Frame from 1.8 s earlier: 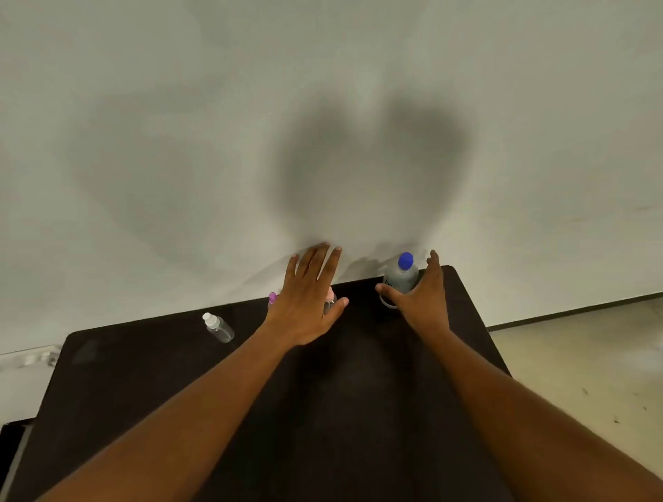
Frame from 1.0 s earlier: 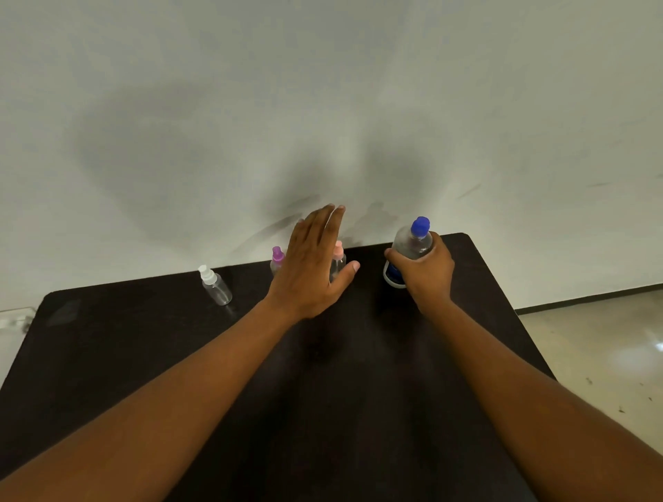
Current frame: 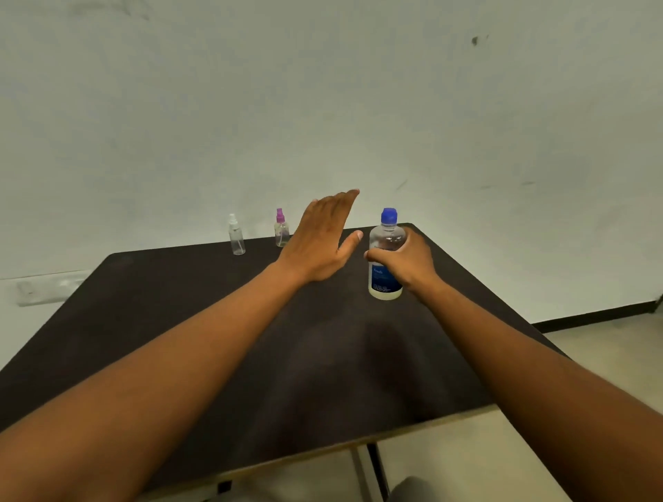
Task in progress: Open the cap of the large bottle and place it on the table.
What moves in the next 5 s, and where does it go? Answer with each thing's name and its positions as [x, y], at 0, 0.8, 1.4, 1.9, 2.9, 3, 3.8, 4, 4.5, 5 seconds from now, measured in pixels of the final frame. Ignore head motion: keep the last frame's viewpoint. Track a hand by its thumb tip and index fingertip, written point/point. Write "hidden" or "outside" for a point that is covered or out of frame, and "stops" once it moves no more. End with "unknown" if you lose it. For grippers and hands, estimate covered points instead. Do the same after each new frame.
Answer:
large clear bottle with blue label: [386, 261] [386, 254] [383, 254] [387, 254] [395, 259] [397, 259] [463, 259] [467, 264] [462, 256] [414, 234]
blue bottle cap: [388, 216] [387, 206] [386, 207] [390, 206] [399, 206] [400, 197] [426, 250] [427, 266] stops
left hand: [359, 231]/[352, 190] [373, 200]/[398, 189] [380, 208]/[390, 203] [385, 208]/[394, 199] [409, 210]/[402, 202] [412, 202]/[402, 194] [424, 257]/[430, 239] [425, 272]/[431, 254] [424, 272]/[427, 251] [369, 247]/[371, 232]
right hand: [367, 253]/[384, 233] [365, 247]/[384, 224] [364, 248]/[380, 226] [367, 247]/[383, 226] [376, 250]/[389, 231] [378, 251]/[392, 232] [445, 251]/[459, 236] [450, 255]/[466, 239] [444, 247]/[459, 232] [396, 228]/[412, 215]

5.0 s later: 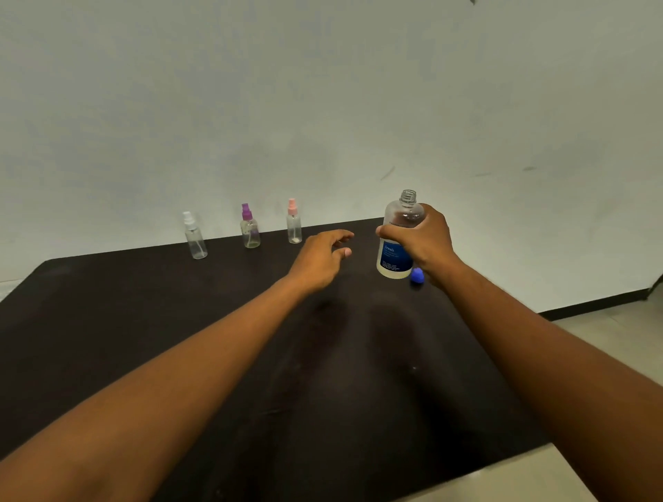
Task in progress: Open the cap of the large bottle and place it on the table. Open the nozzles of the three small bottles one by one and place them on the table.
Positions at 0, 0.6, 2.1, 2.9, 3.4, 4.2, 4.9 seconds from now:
large clear bottle with blue label: [400, 237] [391, 254] stops
small clear bottle: [294, 230] [294, 230] [294, 230] [294, 226] [289, 241] [281, 264] [287, 263]
pink spray nozzle: [292, 207] [292, 207] [292, 207] [292, 208] [286, 217] [275, 232] [282, 231]
left hand: [348, 252]/[350, 233] [339, 259]/[340, 240] [248, 246]/[241, 220] [263, 242]/[257, 223] [254, 233]/[256, 213] [290, 235]/[280, 226] [292, 219]/[290, 207]
right hand: [378, 230]/[397, 213] [371, 248]/[388, 230] [273, 230]/[303, 203] [282, 229]/[292, 222] [274, 249]/[276, 238] [265, 280]/[264, 264] [273, 273]/[274, 258]

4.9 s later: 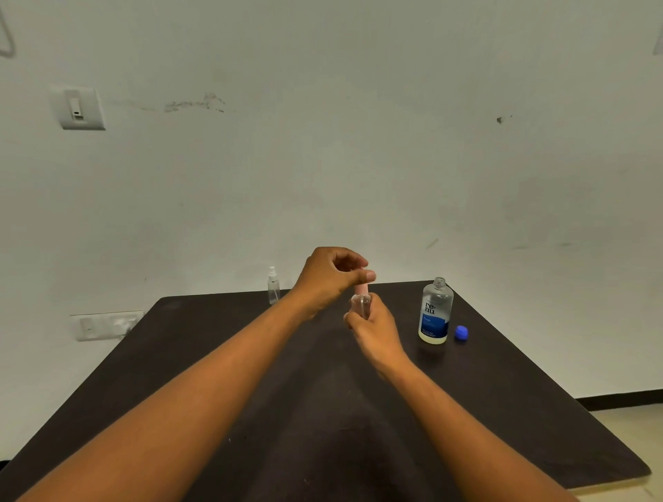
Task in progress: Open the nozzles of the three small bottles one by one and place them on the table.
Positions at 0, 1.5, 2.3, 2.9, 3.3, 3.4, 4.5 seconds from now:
small clear bottle: [360, 307] [367, 322] [376, 321] stops
pink spray nozzle: [362, 284] [317, 253] [339, 311] [349, 330] [351, 332] [351, 332] [343, 330]
left hand: [369, 276]/[368, 267] [322, 250]/[314, 247] [343, 305]/[339, 304] [354, 326]/[349, 327] [357, 325]/[349, 327] [356, 324]/[348, 327] [306, 307]/[292, 290]
right hand: [350, 314]/[351, 303] [355, 327]/[358, 318] [367, 323]/[377, 310] [365, 326]/[381, 303] [369, 326]/[385, 299] [369, 325]/[385, 298] [331, 285]/[350, 262]

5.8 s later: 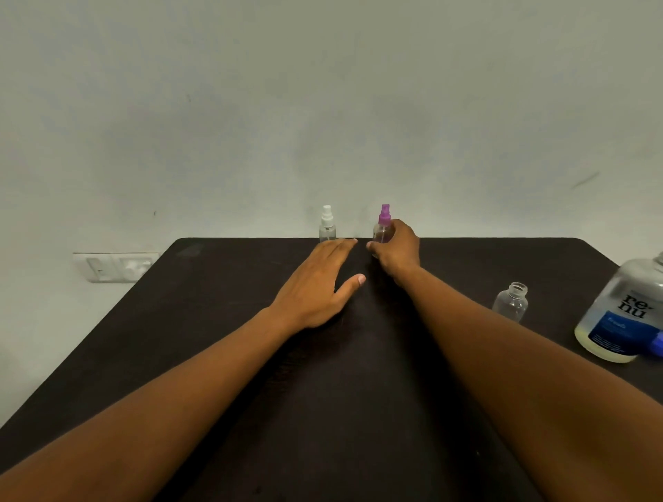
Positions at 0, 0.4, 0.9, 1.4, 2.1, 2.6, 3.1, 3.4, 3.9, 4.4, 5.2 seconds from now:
small yellowish clear bottle: [381, 237] [383, 246] [420, 310] [459, 345] [475, 348] [473, 345] [462, 350] [452, 330] [425, 294] [413, 309] [414, 309]
purple spray nozzle: [384, 214] [389, 216] [436, 263] [487, 285] [515, 299] [488, 227] [412, 198] [388, 237] [376, 292] [374, 303] [377, 316]
left hand: [362, 273]/[353, 236] [372, 260]/[358, 219] [426, 262]/[453, 233] [524, 294]/[481, 271] [517, 294]/[513, 258] [504, 227]/[467, 206] [420, 184]/[392, 176] [388, 228]/[377, 224] [380, 278]/[373, 275] [378, 295]/[370, 289] [385, 306]/[375, 307]
right hand: [368, 245]/[380, 231] [367, 254]/[381, 237] [395, 324]/[407, 300] [425, 357]/[441, 322] [438, 358]/[459, 322] [432, 358]/[456, 323] [424, 364]/[449, 338] [421, 342]/[442, 316] [405, 308]/[422, 281] [397, 323]/[410, 295] [395, 330]/[429, 265]

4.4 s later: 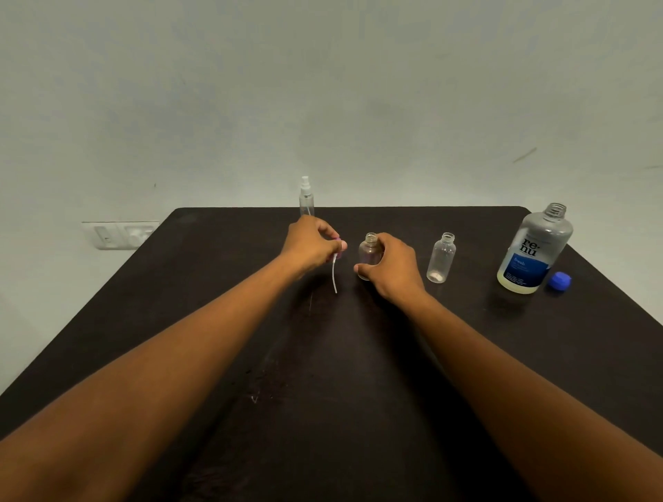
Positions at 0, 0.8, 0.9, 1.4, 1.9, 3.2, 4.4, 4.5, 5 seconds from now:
purple spray nozzle: [337, 249] [340, 261] [340, 262] [341, 262] [337, 262] hidden hidden hidden hidden
small clear bottle: [307, 205] [307, 205] [307, 205] [307, 205] [307, 205] [307, 205] [292, 249] [297, 262] [312, 287]
white spray nozzle: [306, 183] [306, 183] [306, 183] [306, 183] [306, 183] [306, 183] [292, 211] [297, 220] [310, 237]
left hand: [343, 246]/[337, 242] [349, 256]/[342, 257] [350, 256]/[341, 257] [346, 247]/[338, 258] [314, 227]/[303, 222] [262, 232]/[252, 197] [280, 194]/[288, 177] [288, 201]/[299, 191] [306, 237]/[319, 218]
right hand: [356, 267]/[368, 246] [353, 270]/[382, 221] [355, 270]/[383, 220] [355, 267]/[387, 218] [345, 237]/[386, 182] [288, 215]/[315, 194] [279, 243]/[287, 234] [280, 252]/[286, 243] [294, 273]/[296, 254]

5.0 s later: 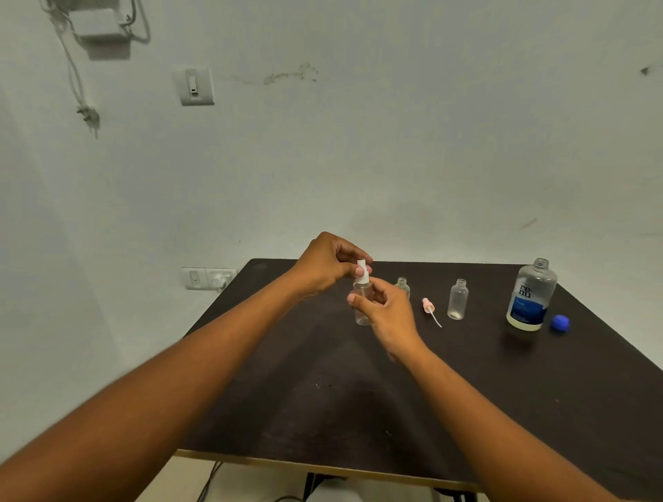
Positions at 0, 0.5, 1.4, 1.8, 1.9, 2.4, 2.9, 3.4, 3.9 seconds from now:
small clear bottle: [363, 303] [365, 303] [365, 301] [365, 300] [362, 301] [364, 299] [364, 290] [358, 280] [352, 289]
white spray nozzle: [362, 272] [365, 275] [363, 269] [363, 269] [360, 268] [361, 265] [329, 233] [313, 248] [330, 286]
left hand: [360, 271]/[368, 261] [370, 273]/[363, 267] [373, 273]/[365, 262] [364, 269]/[369, 258] [373, 270]/[363, 263] [366, 261]/[370, 256] [333, 228]/[327, 221] [311, 244]/[313, 242] [335, 280]/[332, 280]
right hand: [351, 294]/[353, 283] [353, 295]/[356, 286] [353, 294]/[357, 283] [351, 293]/[356, 278] [348, 294]/[355, 279] [351, 295]/[352, 291] [354, 291]/[355, 284] [348, 280]/[353, 273] [342, 291]/[351, 283]

